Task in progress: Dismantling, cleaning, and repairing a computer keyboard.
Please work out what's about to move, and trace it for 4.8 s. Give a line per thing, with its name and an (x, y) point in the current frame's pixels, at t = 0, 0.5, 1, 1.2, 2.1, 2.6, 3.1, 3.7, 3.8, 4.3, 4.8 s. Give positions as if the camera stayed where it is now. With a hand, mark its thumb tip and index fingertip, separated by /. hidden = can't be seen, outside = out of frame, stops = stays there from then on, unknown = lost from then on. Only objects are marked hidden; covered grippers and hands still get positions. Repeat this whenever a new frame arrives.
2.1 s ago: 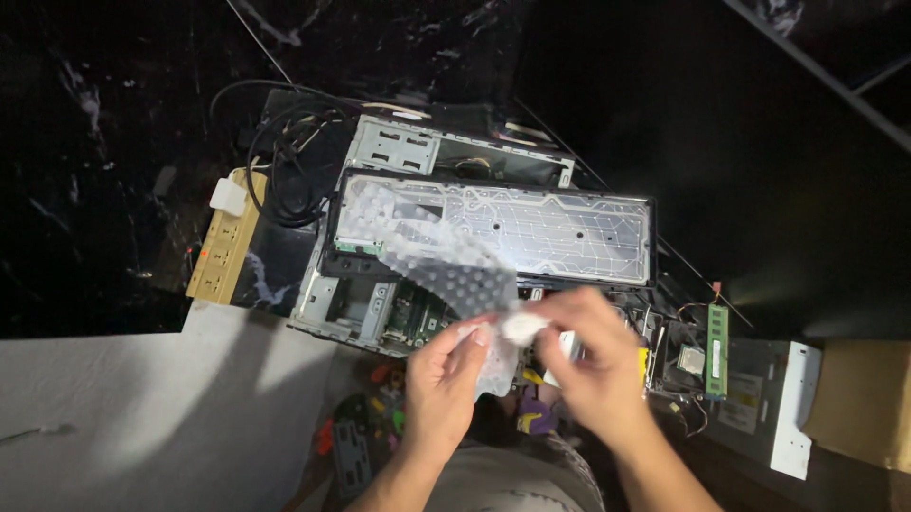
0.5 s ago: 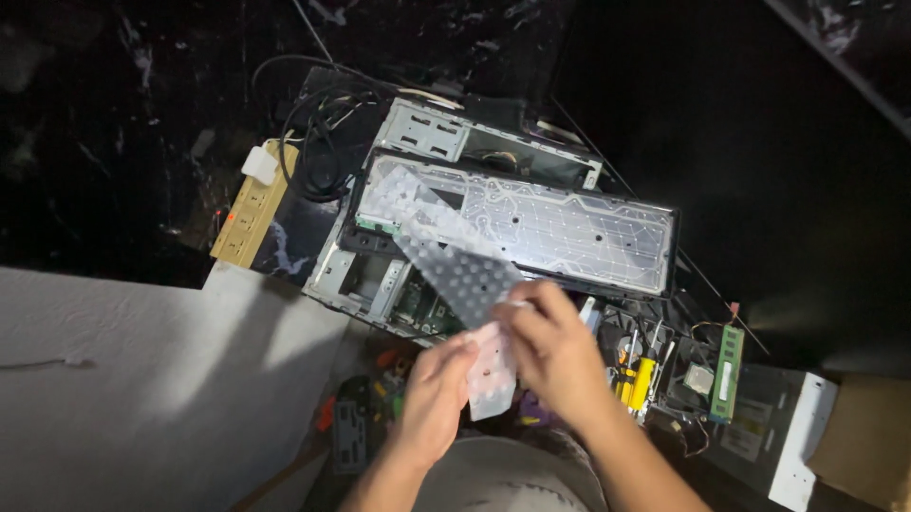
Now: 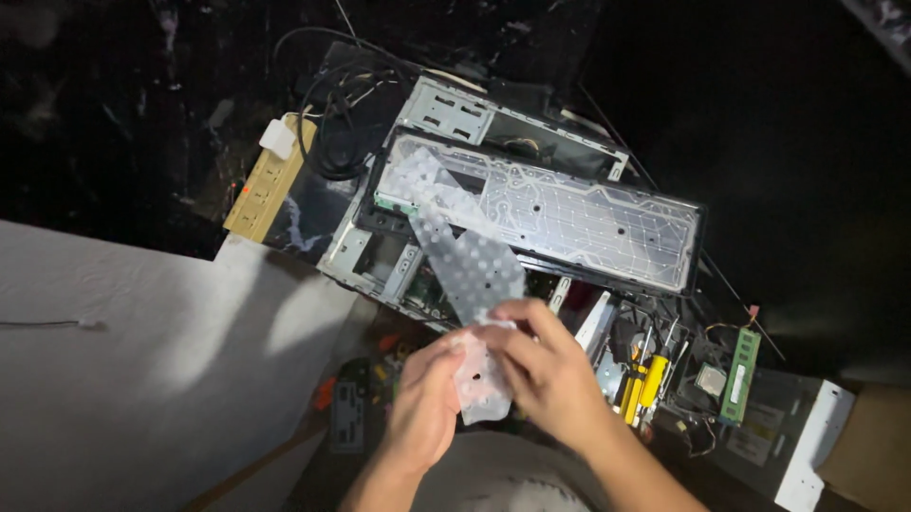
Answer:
translucent rubber dome sheet: (467, 270) (462, 279) (455, 279) (475, 280) (504, 256) (503, 252) (496, 254) (493, 256) (493, 254) (482, 256) (449, 235)
crumpled white tissue: (498, 324) (514, 320) (524, 331) (544, 319) (648, 325) (637, 315) (628, 306) (578, 305) (602, 312) (577, 369) (562, 377)
left hand: (455, 350)/(485, 328) (422, 348)/(463, 318) (503, 381)/(500, 317) (535, 380)/(528, 323) (566, 331)/(552, 316) (556, 318)/(584, 232) (552, 326)/(579, 242) (545, 333)/(589, 255) (553, 337)/(594, 258) (520, 304)/(530, 290) (475, 305)/(481, 297)
right hand: (509, 345)/(496, 326) (522, 318)/(512, 307) (533, 332)/(528, 321) (548, 341)/(550, 316) (650, 342)/(661, 329) (610, 328)/(614, 302) (620, 331)/(622, 307) (592, 317)/(589, 302) (612, 318)/(611, 307) (589, 369)/(587, 347) (564, 378)/(561, 351)

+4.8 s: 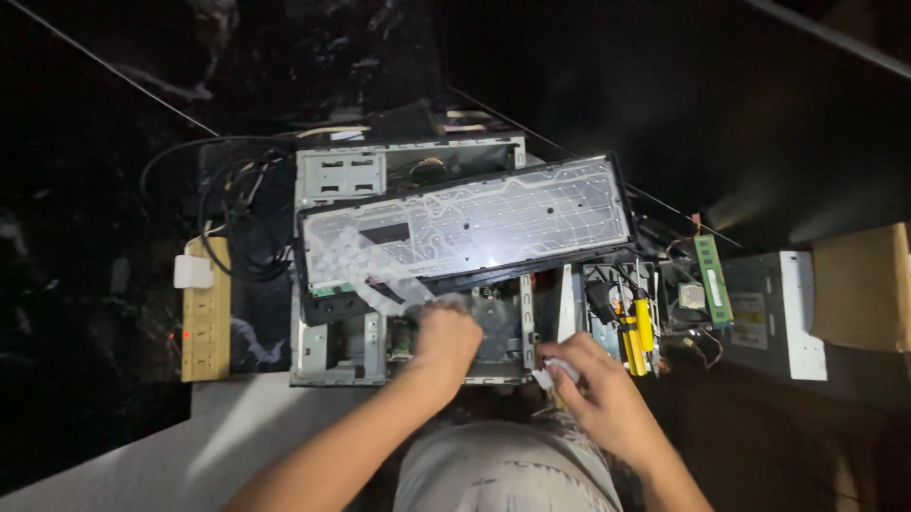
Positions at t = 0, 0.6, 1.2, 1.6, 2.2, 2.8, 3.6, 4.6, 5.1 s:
translucent rubber dome sheet: (399, 287) (453, 338) (457, 330) (469, 340) (476, 334) (396, 300) (392, 298) (370, 340) (390, 318)
crumpled white tissue: (552, 374) (526, 373) (559, 385) (547, 400) hidden hidden hidden hidden hidden
left hand: (454, 337)/(457, 326) (453, 355)/(448, 337) (439, 301)/(433, 315) (461, 341)/(466, 332) (491, 351)/(491, 342) (498, 335)/(477, 327) (483, 275)/(519, 287) (453, 388)/(467, 348) (405, 364)/(405, 334)
right hand: (554, 374)/(539, 350) (508, 347)/(505, 343) (534, 339)/(524, 363) (520, 354)/(514, 375) (515, 360)/(519, 341) (594, 318)/(601, 294) (536, 320)/(543, 312) (548, 396)/(537, 394) (523, 222)/(537, 216)

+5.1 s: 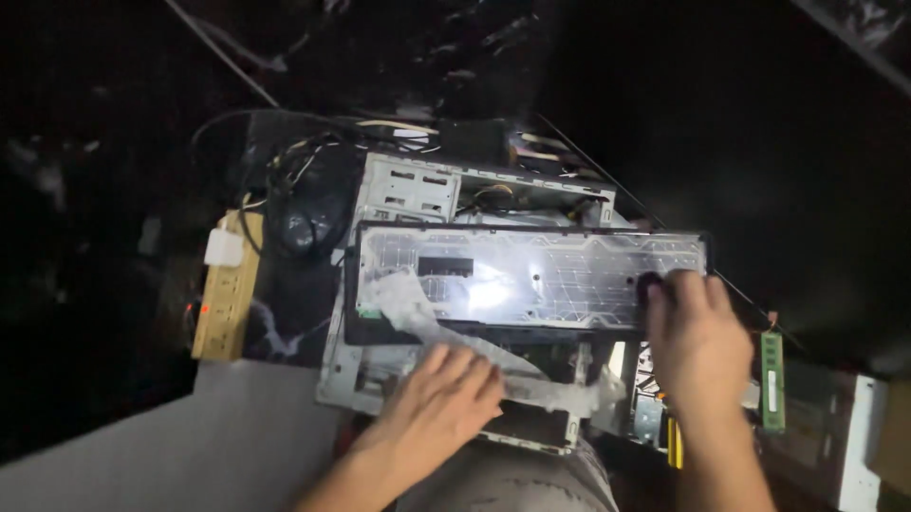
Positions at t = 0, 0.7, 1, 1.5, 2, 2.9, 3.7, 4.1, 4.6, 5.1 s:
small black brush: (651, 290) (523, 276) (584, 245) (641, 299) (753, 333) (764, 303) (769, 292) (762, 288) (768, 241) (484, 272)
clear keyboard circuit membrane: (534, 279) (534, 279) (534, 279) (534, 279) (534, 279) (534, 279) (534, 279) (529, 266) (530, 260) (359, 234)
left hand: (487, 407)/(491, 371) (393, 324)/(402, 304) (380, 327)/(390, 307) (416, 340)/(400, 321) (656, 307)/(661, 232) (677, 325)/(663, 243) (666, 314)/(673, 245) (661, 296)/(684, 233) (612, 302)/(622, 231) (306, 240)/(313, 214)
right hand: (653, 294)/(671, 292) (538, 287)/(524, 294) (582, 266)/(584, 261) (646, 317)/(646, 313) (753, 348)/(755, 338) (749, 321)/(774, 283) (761, 324)/(778, 276) (748, 305)/(772, 258) (747, 251)/(760, 215) (518, 290)/(516, 266)

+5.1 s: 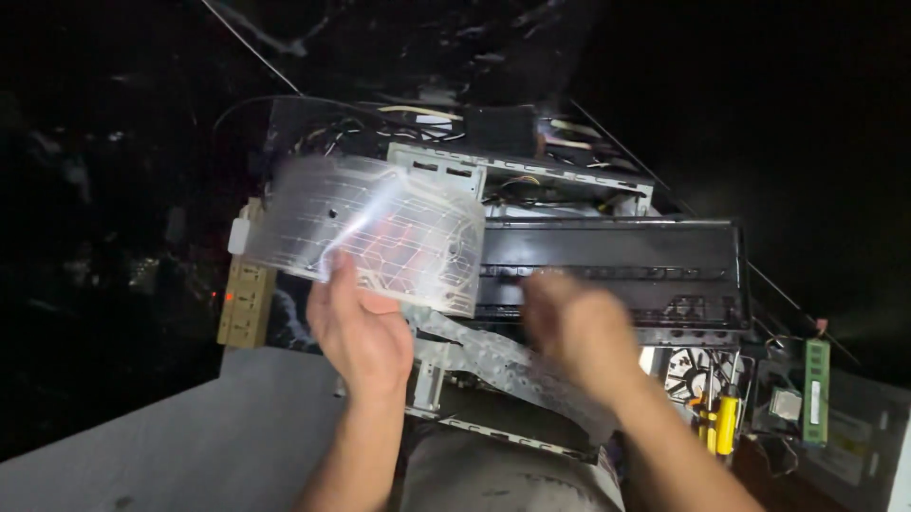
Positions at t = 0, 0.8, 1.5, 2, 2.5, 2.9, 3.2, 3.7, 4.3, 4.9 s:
small black brush: (518, 280) (643, 271) (753, 250) (728, 273) (707, 291) (642, 301) (592, 313) (584, 319) (616, 342) (669, 291)
clear keyboard circuit membrane: (384, 235) (444, 183) (603, 245) (619, 279) (582, 294) (586, 285) (587, 281) (578, 269) (574, 282) (590, 282)
black keyboard bottom shell: (569, 256) (569, 256) (569, 256) (569, 256) (569, 256) (569, 256) (569, 256) (572, 302) (573, 323) (610, 338)
left hand: (338, 255)/(343, 225) (485, 243)/(471, 229) (658, 287)/(640, 285) (612, 265)/(601, 278) (663, 260)/(635, 251) (662, 247)/(621, 235) (688, 262)/(660, 261) (566, 227)/(582, 209) (538, 269)/(538, 234) (577, 276)/(601, 238)
right hand: (555, 301)/(553, 275) (670, 292)/(659, 273) (704, 317)/(765, 230) (746, 312)/(800, 276) (675, 325)/(699, 305) (649, 338)/(646, 319) (594, 346)/(608, 318) (592, 337)/(602, 315) (637, 337)/(622, 295) (675, 294)/(687, 294)

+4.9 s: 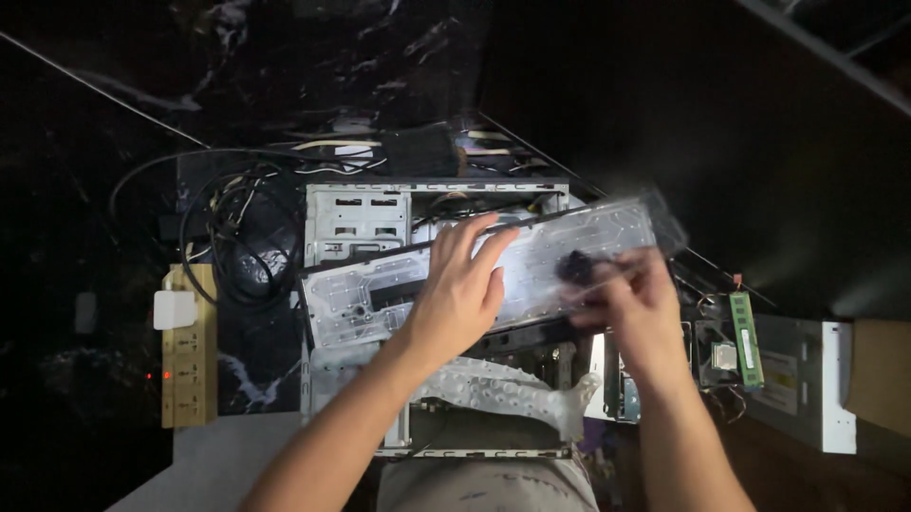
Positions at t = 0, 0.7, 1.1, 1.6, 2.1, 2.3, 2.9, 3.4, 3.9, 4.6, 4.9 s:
small black brush: (584, 270) (588, 272) (437, 271) (608, 231) (651, 230) (652, 263) (513, 245) (410, 257) (400, 278) (459, 269) (513, 278)
clear keyboard circuit membrane: (512, 277) (479, 283) (466, 294) (471, 277) (496, 274) (483, 276) (463, 296) (460, 303) (459, 304) (466, 298) (471, 291)
black keyboard bottom shell: (512, 326) (434, 338) stops
left hand: (498, 274)/(510, 234) (487, 329)/(490, 321) (491, 350)/(491, 326) (513, 343)/(520, 309) (533, 345)/(551, 303) (537, 325)/(562, 284) (531, 365)/(529, 342) (535, 377)/(531, 351) (539, 376)/(534, 354) (529, 362)/(530, 340) (546, 319)/(550, 312)
right hand: (589, 272)/(599, 270) (612, 264)/(601, 254) (451, 277)/(452, 267) (607, 226)/(610, 208) (625, 258)/(638, 224) (643, 281)/(641, 257) (520, 259)/(495, 214) (431, 274)/(426, 268) (427, 278)/(423, 277) (476, 270)/(468, 259) (709, 284)/(698, 264)

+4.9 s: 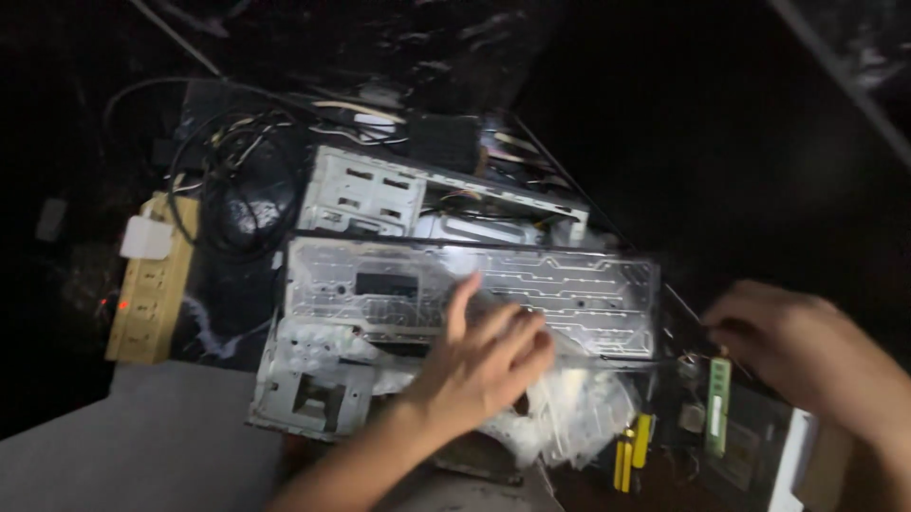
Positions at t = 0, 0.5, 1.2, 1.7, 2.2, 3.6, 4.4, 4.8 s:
translucent rubber dome sheet: (391, 370) (391, 370) (391, 370) (391, 370) (391, 370) (425, 385) (424, 349) (445, 304)
small black brush: (518, 292) (617, 332) (607, 388) (273, 295) (377, 237) hidden hidden hidden
clear keyboard circuit membrane: (477, 302) (483, 300) (455, 304) stops
black keyboard bottom shell: (420, 341) (420, 341) (459, 351) (452, 360) (430, 357) (485, 333) stops
left hand: (545, 344)/(551, 338) (572, 307)/(592, 258) (315, 330)/(297, 286) (294, 354)/(233, 308) (289, 349)/(271, 297) (311, 385)/(320, 373) (287, 317)/(286, 300) (297, 284)/(292, 275)
right hand: (713, 342)/(707, 319) (645, 348)/(646, 334) (616, 406)/(634, 399) (301, 327)/(297, 303) (379, 253)/(391, 240) (516, 465)/(522, 430) (558, 402)/(553, 385) (587, 309)/(603, 278)

